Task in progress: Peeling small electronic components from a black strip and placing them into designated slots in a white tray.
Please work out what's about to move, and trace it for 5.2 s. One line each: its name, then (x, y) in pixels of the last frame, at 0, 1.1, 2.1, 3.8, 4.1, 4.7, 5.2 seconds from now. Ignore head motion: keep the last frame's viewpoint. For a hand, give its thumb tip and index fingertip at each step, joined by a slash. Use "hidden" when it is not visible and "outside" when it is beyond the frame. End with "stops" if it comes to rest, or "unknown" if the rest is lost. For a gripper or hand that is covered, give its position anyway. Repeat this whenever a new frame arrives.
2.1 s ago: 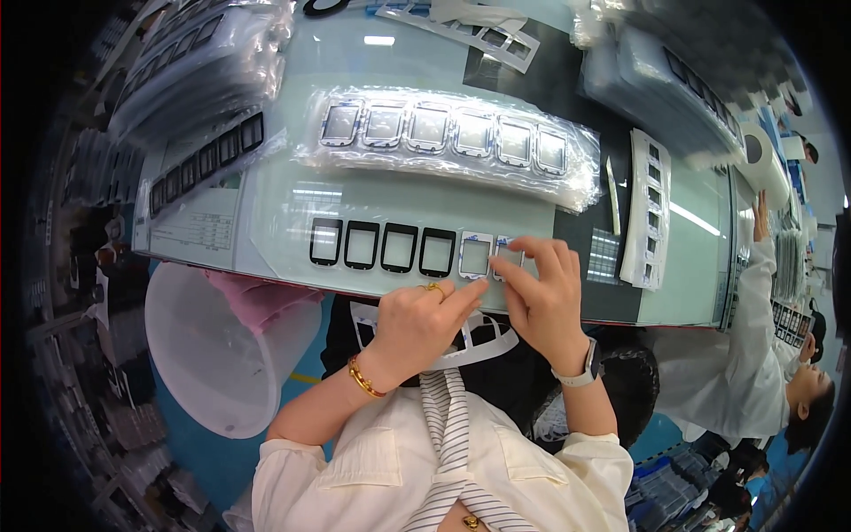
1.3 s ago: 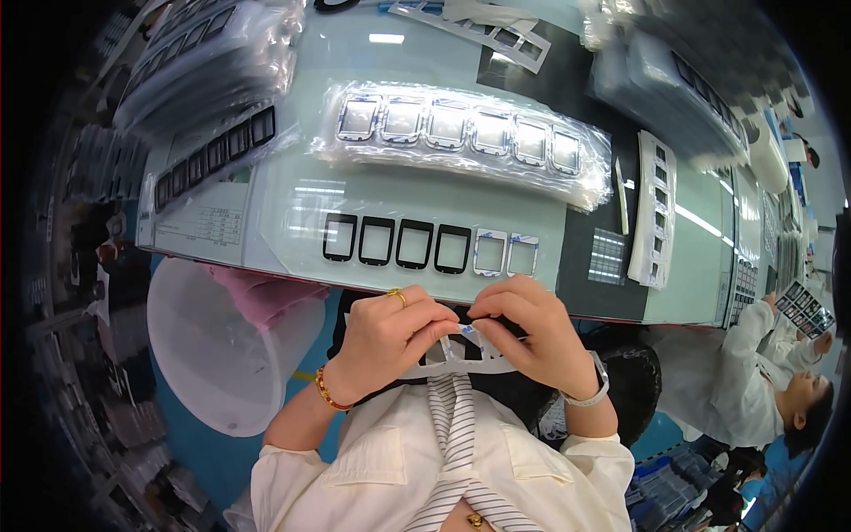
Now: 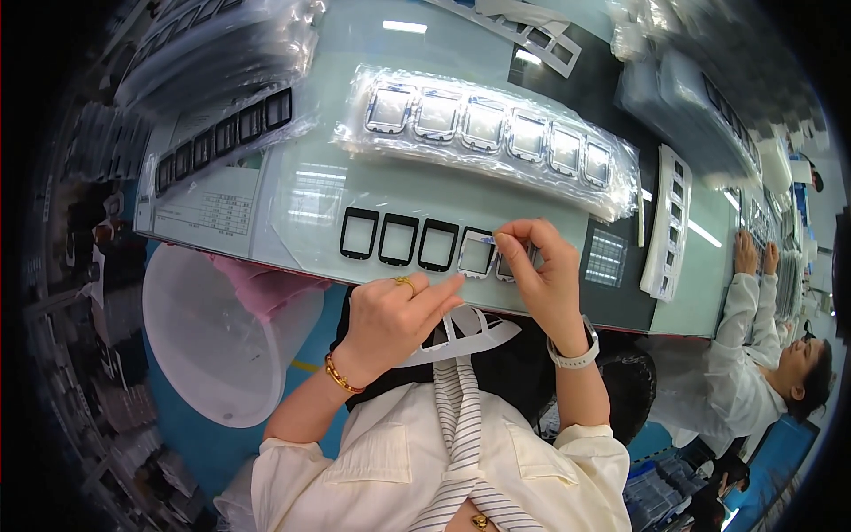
white backing strip with cutouts: (449, 343) (443, 348) (459, 367) (429, 334) (430, 334) (428, 337) (430, 341)
left hand: (455, 301)/(459, 280) (471, 299)/(480, 283) (475, 342)/(471, 309) (424, 296)/(424, 275) (422, 292)/(423, 268) (429, 296)/(432, 275) (443, 296)/(447, 277)
right hand: (501, 240)/(502, 235) (500, 235)/(502, 228) (491, 333)/(484, 317) (469, 230)/(472, 226) stops

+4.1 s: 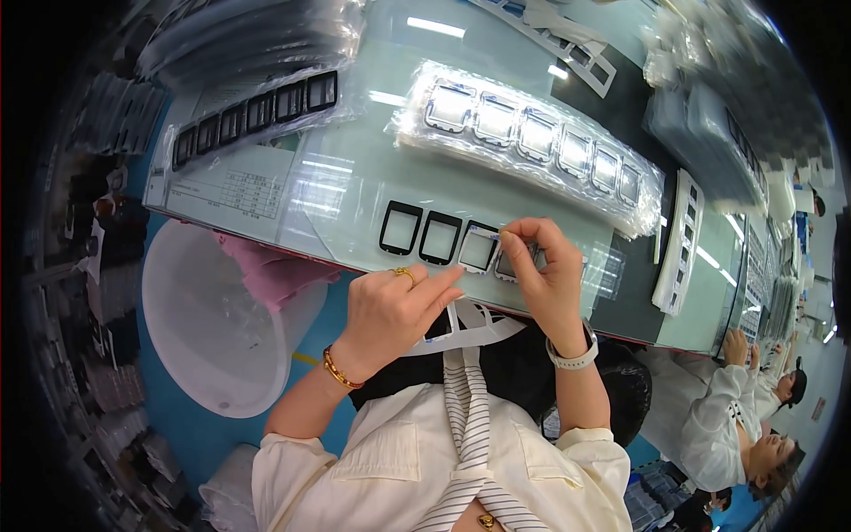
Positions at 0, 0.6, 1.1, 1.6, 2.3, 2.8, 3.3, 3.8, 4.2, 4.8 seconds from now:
white backing strip with cutouts: (460, 334) (458, 336) (459, 341) (459, 342) (461, 335) (444, 341) (435, 323) (433, 323) stops
white and blue adhesive frame: hidden hidden hidden hidden hidden (443, 317) (446, 240) stops
left hand: (455, 292)/(459, 268) (461, 296)/(467, 275) (474, 297)/(480, 279) (475, 297)/(481, 278) (449, 312)/(451, 287) (427, 297)/(424, 295) (425, 287)/(425, 271) (426, 287)/(426, 269) (421, 284)/(427, 260) (428, 287)/(436, 266)
right hand: (505, 236)/(507, 232) (503, 238)/(506, 232) (507, 237)/(509, 231) (502, 230)/(505, 223) (489, 318)/(486, 309) (463, 319)/(461, 311) (477, 223)/(479, 221) stops

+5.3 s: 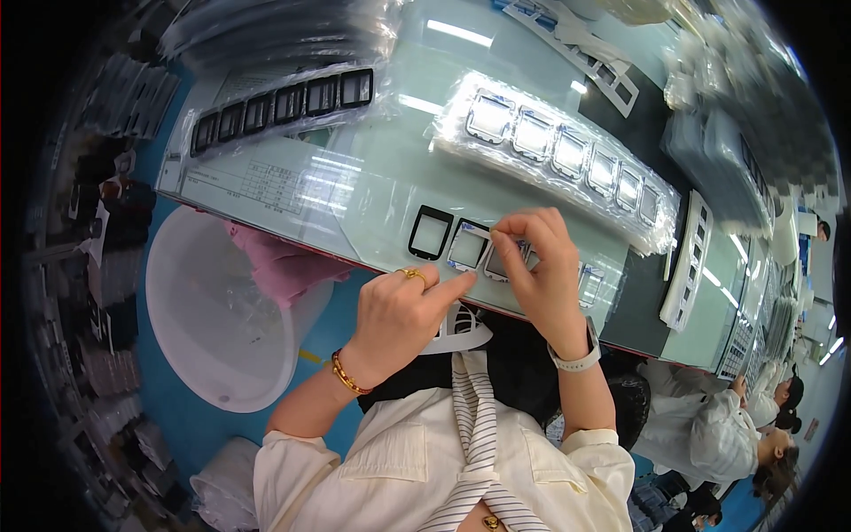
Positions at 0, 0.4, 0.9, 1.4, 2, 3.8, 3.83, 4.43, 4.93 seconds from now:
white backing strip with cutouts: (452, 334) (452, 333) (453, 333) (459, 328) (403, 320) (420, 338) stops
white and blue adhesive frame: hidden hidden hidden (463, 323) (441, 297) (433, 234) stops
left hand: (452, 293)/(471, 275) (455, 294)/(471, 275) (454, 297)/(466, 275) (447, 326)/(435, 313) (408, 299)/(394, 309) (431, 286)/(439, 266) stops
right hand: (501, 234)/(503, 229) (497, 228)/(501, 223) (507, 245)/(511, 220) (483, 317)/(479, 309) (475, 289)/(474, 278) unknown

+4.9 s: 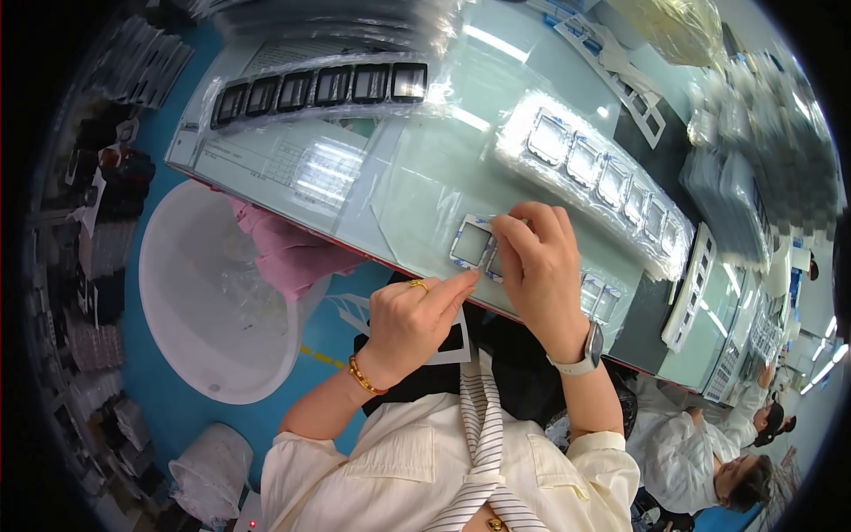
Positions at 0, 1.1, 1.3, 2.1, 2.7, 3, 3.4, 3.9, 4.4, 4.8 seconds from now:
white backing strip with cutouts: (448, 348) (520, 378) (538, 396) hidden hidden hidden hidden hidden hidden hidden
transparent cover film: hidden hidden hidden (255, 153) (583, 302) (611, 273) (604, 279) (575, 288) (554, 280) (557, 280)
left hand: (464, 289)/(474, 272) (499, 389)/(516, 381) (522, 374)/(537, 355) (211, 159)/(209, 159) (449, 277)/(459, 257) (418, 227)/(430, 204) (421, 237)/(433, 212) (431, 244)/(444, 231) (461, 264)/(468, 201) (445, 260)/(444, 182)
right hand: (509, 235)/(500, 222) (523, 392)/(513, 343) (553, 410)/(549, 387) (579, 409)/(582, 391) (572, 255)/(569, 241) (716, 296)/(725, 298) (707, 305)/(712, 300) (640, 306)/(636, 294) (571, 315)/(609, 274) (606, 303)/(619, 305)

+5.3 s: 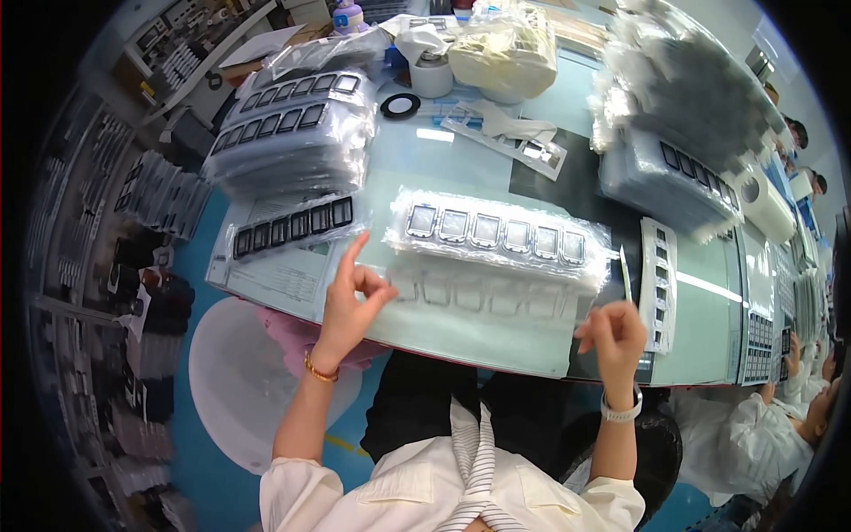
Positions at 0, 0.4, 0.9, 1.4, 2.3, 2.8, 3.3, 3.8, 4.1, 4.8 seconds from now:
clear sheet of six screen frames: (485, 295) (504, 235) stops
clear sheet of six screen frames: (290, 227) (290, 227) (290, 227) (294, 229) (461, 325) (471, 326) (474, 325) (482, 326) (476, 330) (474, 329)
transparent cover film: (485, 295) (504, 235) stops
transparent cover film: hidden hidden hidden (294, 229) (453, 324) (458, 325) (460, 324) (461, 319) (455, 323) (314, 291)
white and blue adhesive frame: (537, 303) (549, 244) stops
white and blue adhesive frame: (504, 299) (520, 238) stops
white and blue adhesive frame: (469, 293) (489, 231) stops
white and blue adhesive frame: (437, 287) (458, 227) stops
white and blue adhesive frame: (406, 283) (427, 222) stops
left hand: (395, 293)/(369, 233) (407, 218)/(385, 178) (391, 218)/(386, 192) (342, 232)/(336, 201) (517, 335)/(536, 313) (538, 356)/(547, 349) (538, 355)/(544, 351) (519, 319)/(522, 321) (522, 318)/(526, 321) (246, 288)/(256, 266)
right hand: (592, 312)/(594, 319) (592, 247)/(593, 261) (601, 252)/(595, 274) (566, 336)/(565, 347) (550, 352)/(553, 346) (553, 358)/(557, 355) (552, 359)/(557, 357) (565, 370)/(571, 365) (569, 333)/(575, 338) (574, 336)/(583, 339)

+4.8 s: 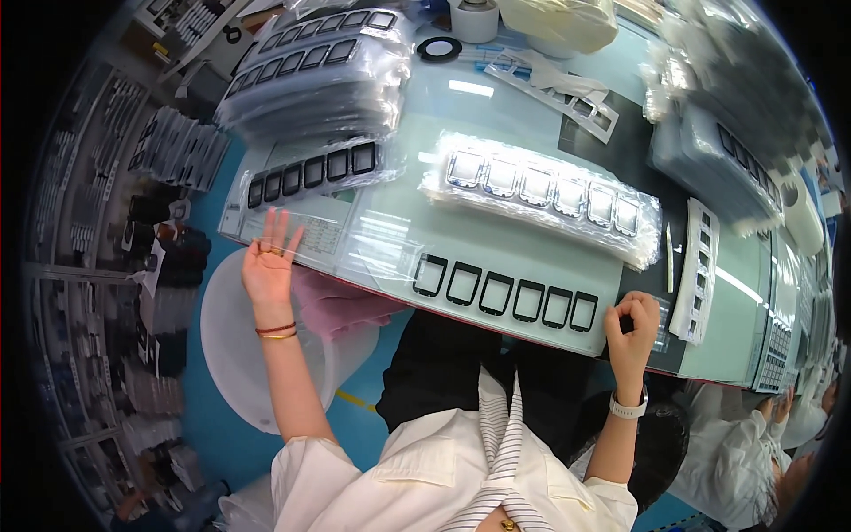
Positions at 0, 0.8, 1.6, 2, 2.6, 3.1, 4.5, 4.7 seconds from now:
transparent cover film: (330, 243) (273, 234) hidden hidden hidden hidden hidden hidden
white backing strip with cutouts: (699, 271) (698, 268) (509, 389) (524, 385) (525, 393) (524, 400) (527, 385) (528, 385)
white and blue adhesive frame: hidden hidden (563, 365) (557, 374) (555, 376) (595, 320) (578, 313) (578, 313)
left hand: (254, 242)/(266, 217) (188, 234)/(205, 215) (517, 355)/(535, 310) (525, 359)/(548, 333) (528, 358)/(545, 353) (541, 354)/(539, 351) (549, 343)/(562, 330) (550, 344)/(564, 331)
right hand: (610, 311)/(619, 316) (680, 310)/(687, 309) (547, 401)/(544, 391) (606, 335)/(611, 311) (572, 369)/(576, 363) (611, 323)/(613, 322) (595, 303)/(597, 301) (595, 305)/(597, 302)

